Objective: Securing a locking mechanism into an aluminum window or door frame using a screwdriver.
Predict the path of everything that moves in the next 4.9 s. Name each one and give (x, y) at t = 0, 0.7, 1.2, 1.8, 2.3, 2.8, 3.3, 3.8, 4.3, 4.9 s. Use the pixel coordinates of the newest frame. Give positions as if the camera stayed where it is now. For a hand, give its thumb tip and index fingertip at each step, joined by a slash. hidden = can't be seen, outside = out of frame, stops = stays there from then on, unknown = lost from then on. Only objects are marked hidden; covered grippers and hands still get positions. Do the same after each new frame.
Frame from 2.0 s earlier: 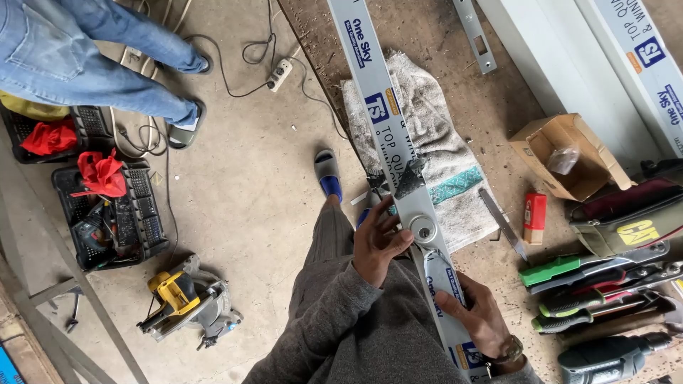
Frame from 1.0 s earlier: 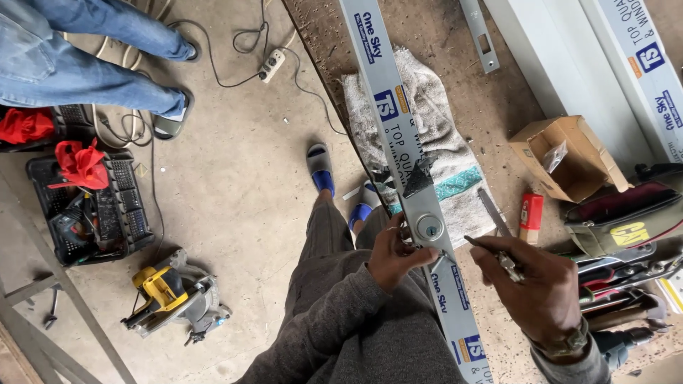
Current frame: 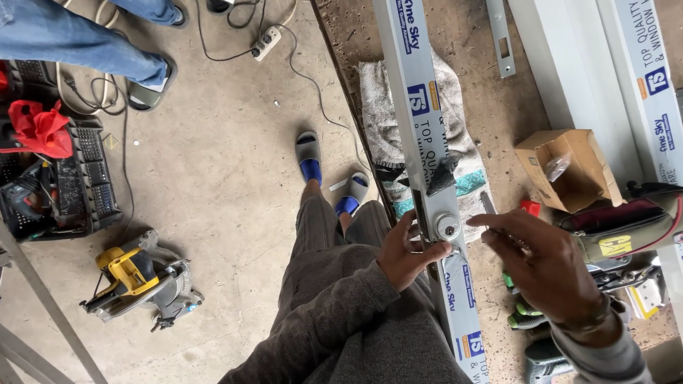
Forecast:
bunch of small keys: (486, 228) (503, 232) (518, 227) (467, 231) (459, 226) (460, 223) (459, 222) (465, 239) hidden hidden
left hand: (448, 247)/(438, 210) (442, 245)/(433, 209) (443, 244)/(435, 208) (451, 243)/(439, 210) (452, 244)/(430, 201) (451, 242)/(431, 201) (453, 242)/(433, 199) (444, 244)/(438, 210) (444, 248)/(440, 203) (455, 272)/(465, 233)
right hand: (486, 239)/(475, 221) (500, 240)/(505, 228) (520, 224)/(520, 227) (474, 236)/(473, 229) (465, 229)/(462, 229) (467, 225)/(457, 222) (468, 228)/(455, 222) (473, 243)/(468, 243) (486, 280)/(438, 260) (440, 307)/(476, 269)

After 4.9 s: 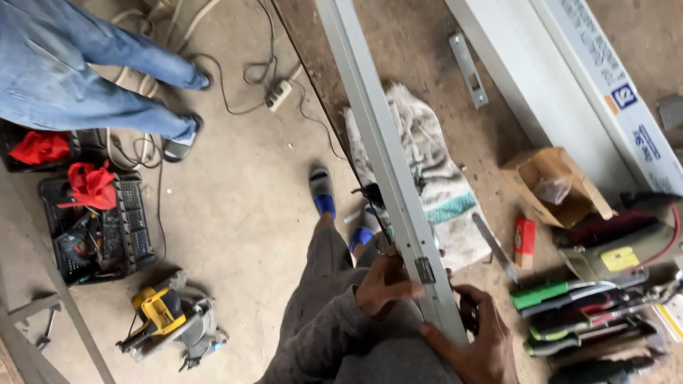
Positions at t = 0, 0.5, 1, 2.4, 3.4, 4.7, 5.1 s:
bunch of small keys: hidden (466, 316) (476, 275) (428, 235) stops
left hand: (425, 289)/(435, 252) (413, 297)/(435, 236) (405, 267)/(443, 235) (398, 239)/(425, 236) (386, 246)/(411, 236) (392, 241)/(415, 236) (388, 239)/(415, 234)
right hand: (426, 328)/(459, 288) (465, 319)/(465, 302) (486, 278)/(481, 271) (400, 244)/(418, 225) (422, 237)/(417, 222) (409, 237)/(409, 220) (423, 235)/(419, 215)

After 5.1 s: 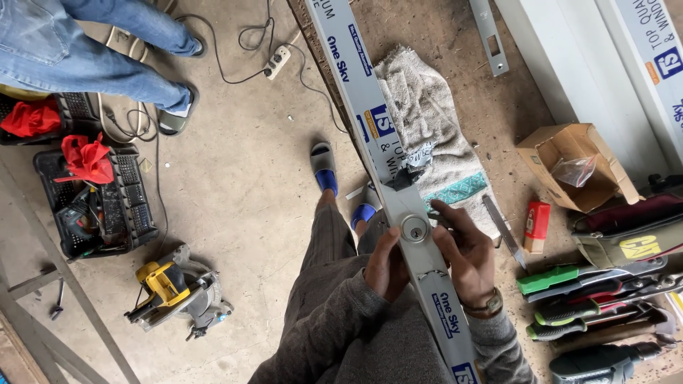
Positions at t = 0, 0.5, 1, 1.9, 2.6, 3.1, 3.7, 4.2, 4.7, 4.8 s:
long aluminum frame profile with lock: (403, 203) (404, 203) (403, 203) (410, 197) (419, 199) (421, 198) (419, 199) (417, 203) stops
bunch of small keys: (440, 220) (437, 231) (431, 230) (452, 250) (461, 246) (461, 243) (463, 242) (460, 242) (462, 268) (463, 265)
left hand: (393, 225)/(422, 219) (390, 238)/(411, 237) (399, 238)/(411, 244) (436, 243)/(430, 236) (440, 254)/(430, 235) (452, 246)/(428, 232) (452, 239)/(435, 230) (454, 246)/(429, 241) (440, 235)/(424, 223) (441, 235)/(425, 220)
right hand: (433, 224)/(430, 202) (408, 240)/(423, 218) (408, 239)/(421, 218) (425, 273)/(445, 229) (441, 260)/(447, 230) (439, 260)/(450, 228) (440, 259)/(455, 226) (460, 250)/(448, 226) (440, 286)/(450, 252) (441, 283)/(451, 250)

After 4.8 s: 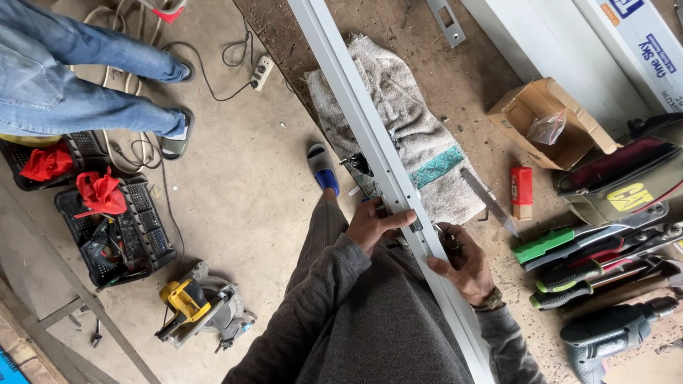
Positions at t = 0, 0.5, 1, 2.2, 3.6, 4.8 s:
long aluminum frame profile with lock: (397, 190) (404, 180) (403, 173) (392, 146) stops
bunch of small keys: (450, 242) (448, 225) hidden hidden (460, 178) (460, 178)
long screwdriver with green and black handle: (570, 293) (570, 293) (570, 293) (570, 293) (579, 274) outside
left hand: (416, 214)/(404, 203) (437, 207)/(417, 208) (424, 220)/(414, 201) (424, 98)/(431, 100) (456, 130)/(459, 128) (466, 185)/(466, 187)
right hand: (430, 263)/(438, 229) (419, 252)/(440, 212) (422, 244)/(439, 207) (453, 164)/(470, 145) (575, 270)/(586, 277) outside

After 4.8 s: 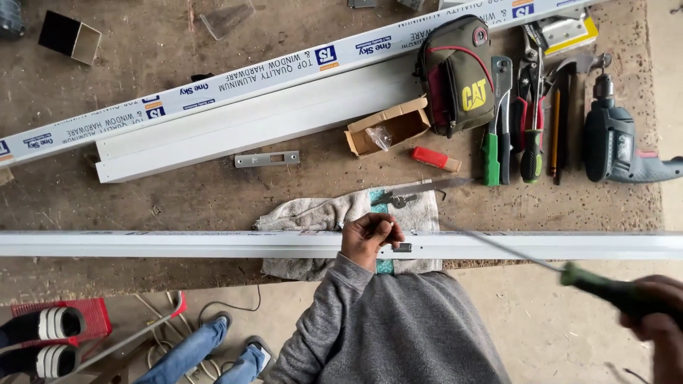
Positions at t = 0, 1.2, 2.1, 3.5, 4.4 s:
long aluminum frame profile with lock: (341, 245) (341, 245) (354, 244) (369, 240) (369, 236)
long screwdriver with green and black handle: (592, 284) (473, 271) (501, 285) (492, 266) (480, 275)
left hand: (391, 224)/(394, 222) (376, 236)/(377, 235) (421, 250)/(424, 245) (401, 249)/(396, 246) (405, 251)/(393, 244)
right hand: (653, 316)/(637, 288) (496, 295)/(501, 271) (518, 307)/(522, 287) (518, 285)/(502, 271) (504, 306)/(481, 290)

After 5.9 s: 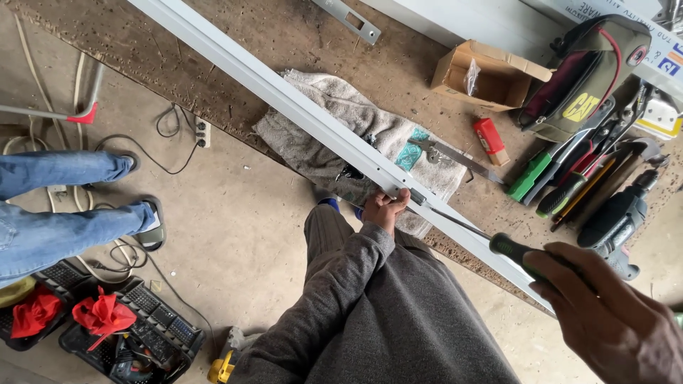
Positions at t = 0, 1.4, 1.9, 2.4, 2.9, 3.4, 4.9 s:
left hand: (402, 206)/(394, 192) (404, 207)/(392, 199) (411, 195)/(405, 188) (414, 199)/(408, 189) (410, 207)/(398, 201) (408, 202)/(403, 195) (406, 199)/(399, 194)
right hand: (541, 278)/(532, 255) (524, 288)/(563, 259) (551, 293)/(546, 246) (531, 289)/(571, 255) (518, 307)/(548, 236) (529, 277)/(570, 283) (518, 284)/(571, 282)

